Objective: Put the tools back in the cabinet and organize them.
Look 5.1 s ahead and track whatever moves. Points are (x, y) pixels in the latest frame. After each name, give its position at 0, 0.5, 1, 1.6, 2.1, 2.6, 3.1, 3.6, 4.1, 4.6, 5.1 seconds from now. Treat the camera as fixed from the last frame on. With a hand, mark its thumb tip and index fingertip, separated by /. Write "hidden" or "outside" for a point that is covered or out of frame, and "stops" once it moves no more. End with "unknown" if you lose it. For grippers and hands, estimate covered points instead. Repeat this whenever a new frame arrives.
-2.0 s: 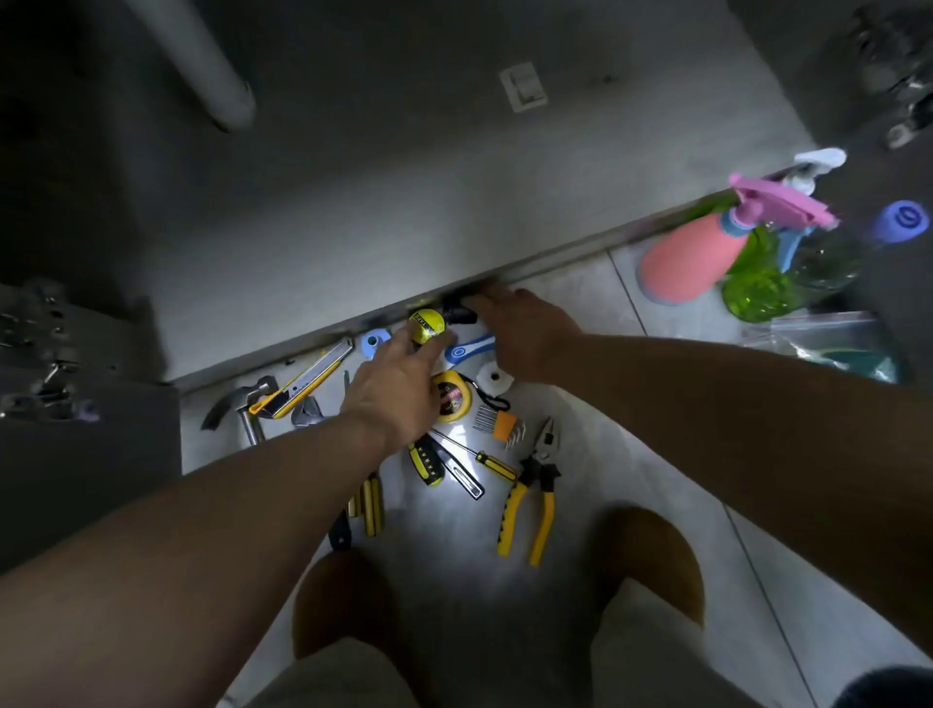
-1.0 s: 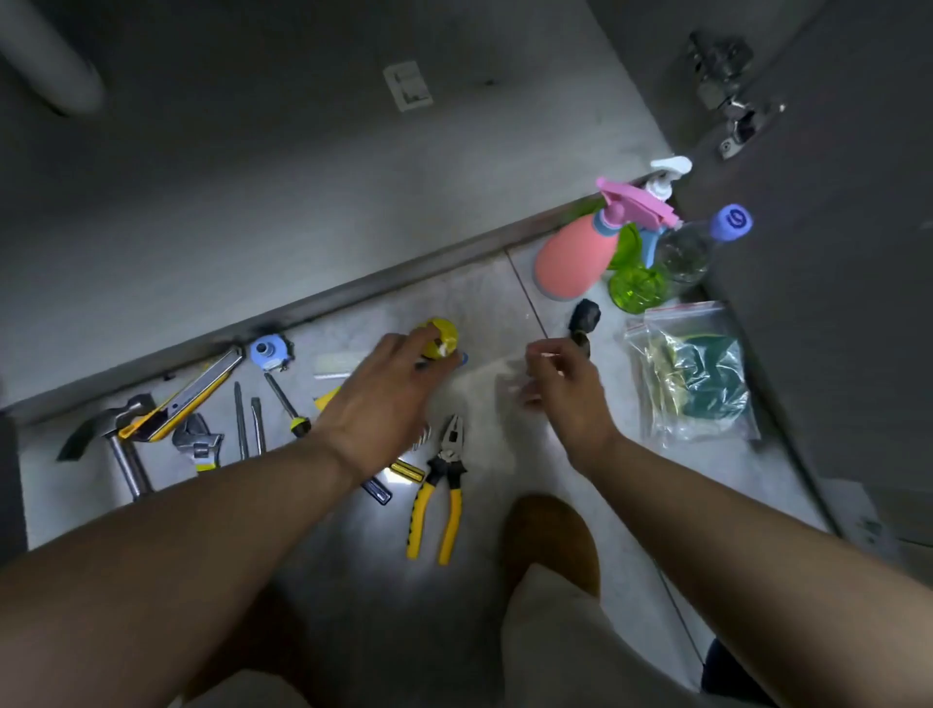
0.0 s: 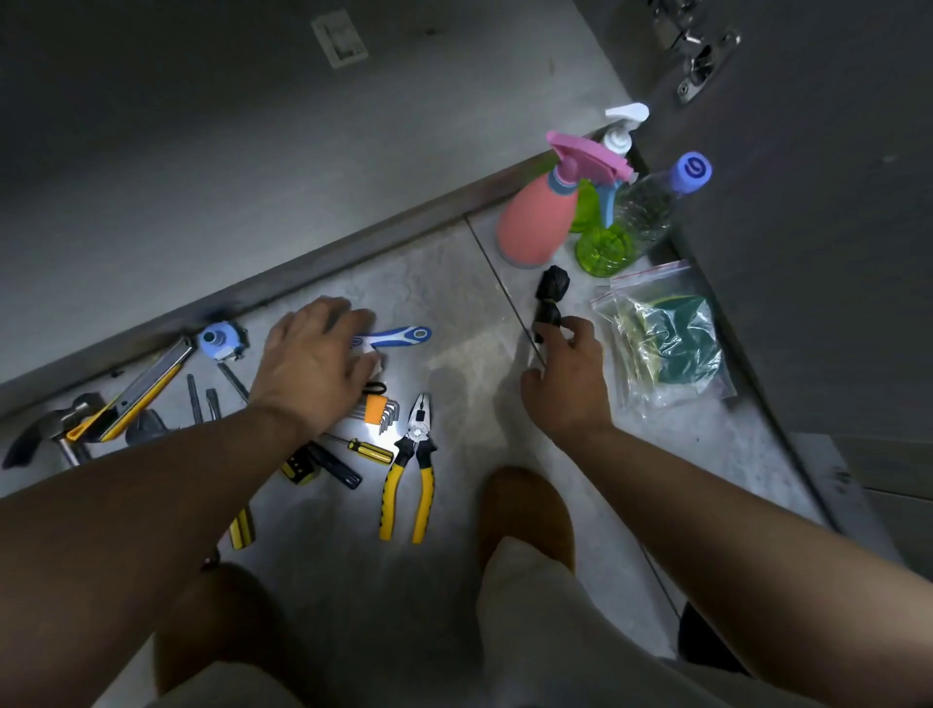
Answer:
blue and white scrub brush: (370, 340) (355, 341) (413, 327) (501, 298) (505, 316) (505, 316) (505, 316) (488, 274) (519, 304) (542, 310) (545, 323)
white valve cartridge: (372, 363) (372, 363) (372, 363) (368, 364) (346, 361) (338, 348) (415, 342) (471, 237) stops
blue valve cartridge: (219, 340) (219, 340) (219, 340) (219, 340) (219, 340) (235, 350) (296, 348) (391, 351) (476, 356) (486, 350) (487, 327)
left hand: (370, 353)/(367, 314) (286, 365)/(311, 334) (352, 350)/(359, 308) (372, 385)/(372, 346) (329, 377)/(319, 337) (218, 373)/(236, 348) (283, 353)/(287, 340) (381, 351)/(382, 342) (472, 354)/(470, 351) (431, 299)/(413, 264) (444, 297)/(446, 247)
right hand: (540, 373)/(539, 330) (488, 393)/(483, 344) (453, 338)/(444, 319) (477, 356)/(484, 329) (370, 354)/(372, 354) (329, 356)/(314, 320) (416, 339)/(417, 338) (482, 334)/(478, 301) (548, 362)/(527, 334) (557, 365)/(545, 333) (485, 338)/(484, 312)

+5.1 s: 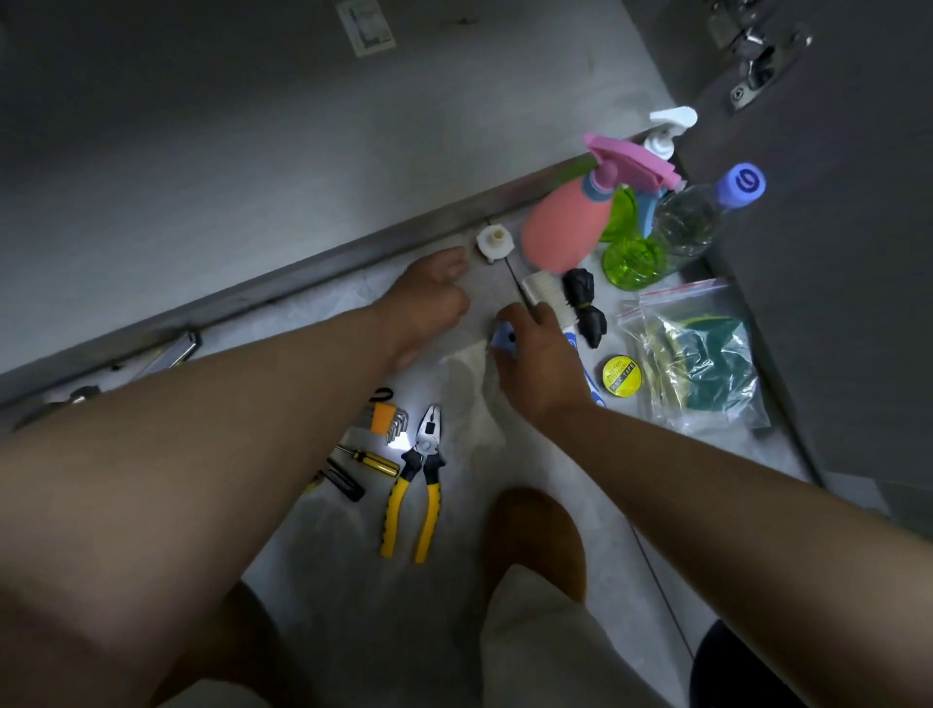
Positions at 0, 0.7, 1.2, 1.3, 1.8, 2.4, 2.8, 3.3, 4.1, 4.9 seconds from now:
yellow-handled pliers: (420, 474) (418, 474) (449, 415) (437, 415) (444, 466) (444, 466) (444, 413) (388, 392) (368, 407) (368, 407)
yellow tape measure: hidden (289, 396) (307, 399) (307, 399) (311, 344) (312, 309) stops
hex key set in orange holder: (383, 419) (383, 419) (383, 419) (383, 419) (375, 407) (409, 285) stops
claw hammer: (51, 480) (51, 480) (51, 480) (51, 480) (51, 480) (51, 480) (51, 480) (51, 480) (51, 480) (84, 505)
black voltage tester pen: (343, 480) (343, 480) (343, 480) (343, 480) (343, 480) (343, 480) (343, 480) (339, 476) (275, 507) (275, 507)
left hand: (461, 305)/(466, 252) (346, 462)/(375, 393) (315, 429)/(309, 361) (314, 429)/(308, 365) (328, 355)/(301, 317) (309, 383)/(336, 330) (327, 424)/(340, 383) (341, 524)/(345, 441) (97, 502)/(110, 475) (111, 512)/(93, 498)
right hand: (503, 350)/(502, 322) (417, 494)/(443, 483) (467, 415)/(484, 400) (435, 413)/(448, 379) (399, 402)/(397, 390) (422, 292)/(431, 263) (426, 433)/(472, 393) (387, 432)/(415, 388) (245, 459)/(251, 435) (237, 521)/(243, 516)

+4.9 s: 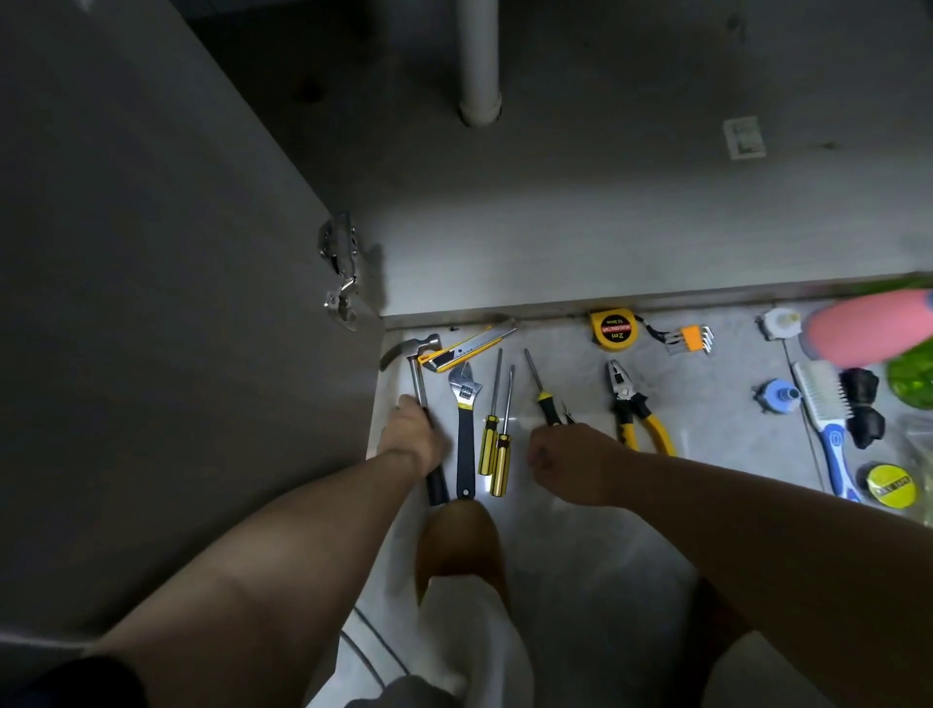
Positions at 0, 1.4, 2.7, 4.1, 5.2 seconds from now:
yellow-handled pliers: (631, 410) (631, 410) (631, 410) (509, 415) (507, 418)
claw hammer: (424, 413) (445, 397) (428, 400) stops
adjustable wrench: (465, 428) (491, 415) (465, 406) (470, 399) (468, 390)
yellow utility knife: (469, 347) (469, 347) (469, 347) (469, 347) (601, 365)
long yellow Phillips screwdriver: (491, 416) (556, 432) (528, 401) stops
long yellow flathead screwdriver: (504, 434) (564, 485) (566, 417) stops
screwdriver with black and yellow grip: (545, 400) (583, 407) (583, 422) stops
left hand: (431, 426)/(417, 411) (494, 450)/(475, 441) (436, 423)/(422, 412) (477, 436)/(459, 390) (513, 456)/(520, 396)
right hand: (535, 465)/(532, 465) (573, 489)/(546, 441) (486, 488)/(461, 417) (487, 431)/(528, 410) (634, 407)/(641, 383)

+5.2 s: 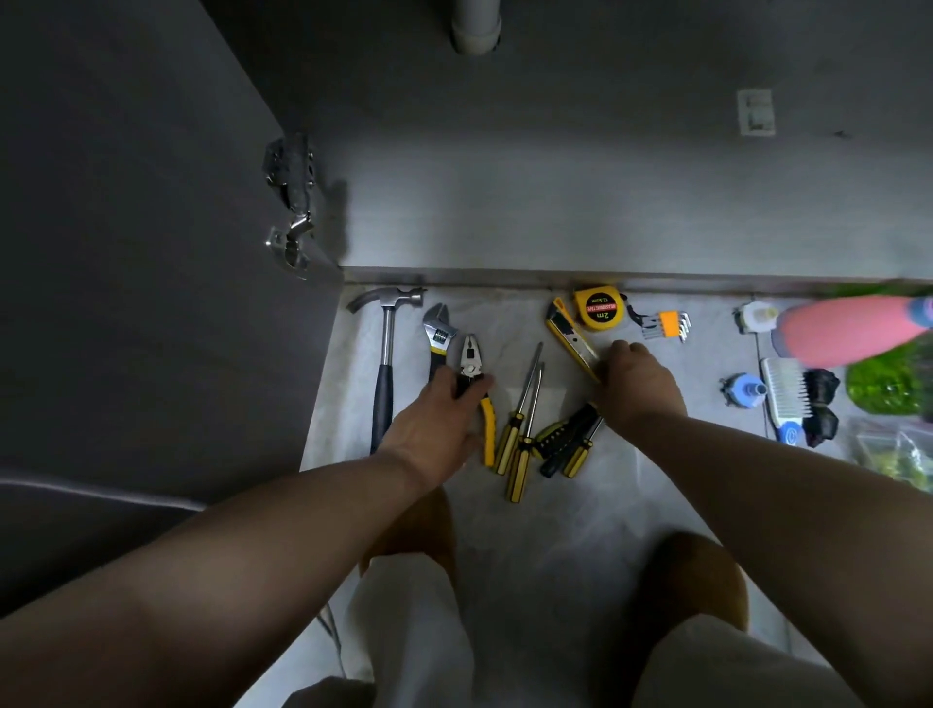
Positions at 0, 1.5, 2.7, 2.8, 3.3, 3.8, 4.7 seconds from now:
yellow-handled pliers: (472, 391) (475, 388) (463, 383) (460, 380) (460, 358) (460, 359) (446, 372)
claw hammer: (385, 368) (377, 350) (373, 361) stops
adjustable wrench: (439, 349) (439, 349) (408, 352) (408, 353) (408, 367) stops
yellow utility knife: (576, 343) (690, 408) stops
long yellow Phillips screwdriver: (518, 413) (518, 413) (518, 413) (518, 413) (518, 413) (493, 395) (486, 383)
long yellow flathead screwdriver: (526, 436) (526, 436) (526, 436) (526, 436) (527, 426) (512, 372) (517, 389)
left hand: (475, 431)/(488, 368) (360, 397)/(379, 357) (410, 399)/(420, 373) (404, 401)/(418, 372) (493, 435)/(513, 397) (463, 431)/(471, 400) (494, 441)/(494, 403)
right hand: (604, 390)/(614, 365) (479, 455)/(456, 393) (469, 442)/(443, 381) (463, 442)/(441, 380) (515, 457)/(526, 405) (491, 443)/(504, 401) (509, 412)/(521, 391)

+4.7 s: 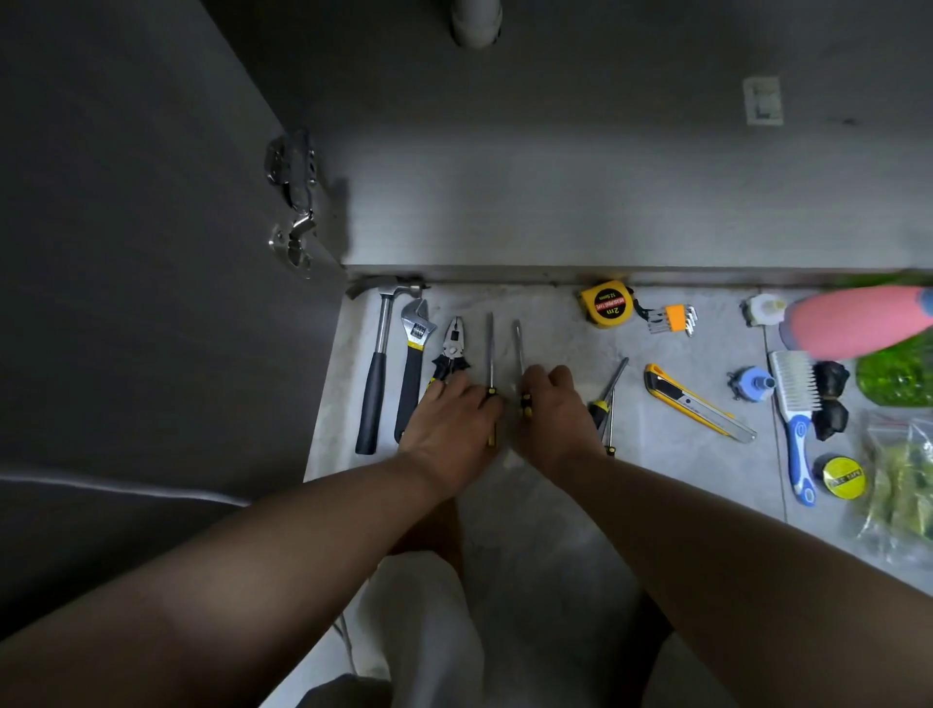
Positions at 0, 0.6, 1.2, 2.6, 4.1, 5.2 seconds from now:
long yellow Phillips screwdriver: (491, 381) (510, 414) stops
screwdriver with black and yellow grip: (601, 406) (574, 404) (553, 396) stops
small yellow screwdriver: (611, 438) hidden hidden (579, 401) (578, 409) (578, 409)
black voltage tester pen: hidden hidden (600, 436) (613, 385) (626, 408) (626, 408)
left hand: (500, 439)/(499, 400) (516, 451)/(540, 394) (506, 445)/(532, 395) (513, 443)/(552, 389) (588, 384)/(597, 355) (593, 352)/(635, 311)
right hand: (514, 410)/(526, 388) (561, 429)/(582, 426) (580, 453)/(615, 445) (581, 420)/(593, 410) (700, 396)/(697, 372) (671, 486)/(668, 431)

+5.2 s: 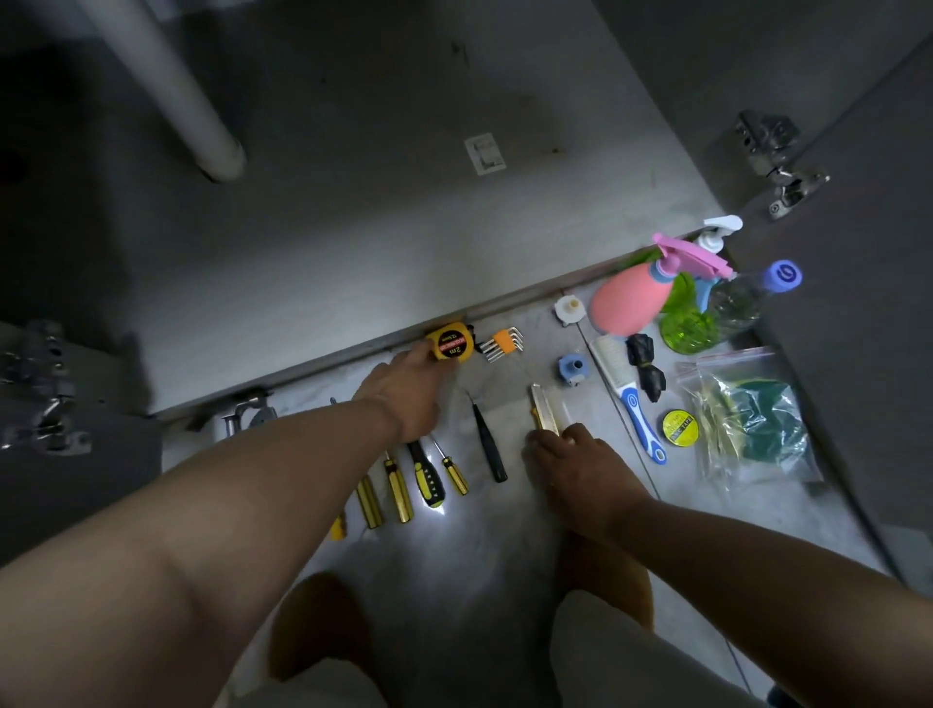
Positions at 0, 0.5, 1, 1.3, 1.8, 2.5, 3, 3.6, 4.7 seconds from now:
claw hammer: (233, 419) (233, 419) (233, 419) (233, 419) (261, 473) (313, 481) (364, 475) (368, 466) (223, 287)
adjustable wrench: (264, 418) (264, 418) (264, 418) (264, 418) (264, 418) (264, 418) (294, 465) (280, 500) (179, 339)
yellow utility knife: (545, 413) (549, 444) (549, 444) (549, 444) (549, 444) (549, 444) (549, 444) (549, 444) hidden
left hand: (429, 403)/(456, 352) (275, 423)/(285, 375) (81, 667)/(98, 614) (174, 544)/(186, 517) (254, 502)/(222, 471) (295, 525)/(290, 512) (284, 498)/(266, 496) (260, 529)/(267, 525) (120, 364)/(140, 351)
right hand: (543, 495)/(527, 445) (458, 439)/(458, 400) (292, 678)/(310, 631) (308, 573)/(314, 567) (293, 509)/(288, 490) (268, 509)/(269, 515) (324, 506)/(325, 505) (333, 509)/(339, 515) (168, 313)/(154, 310)

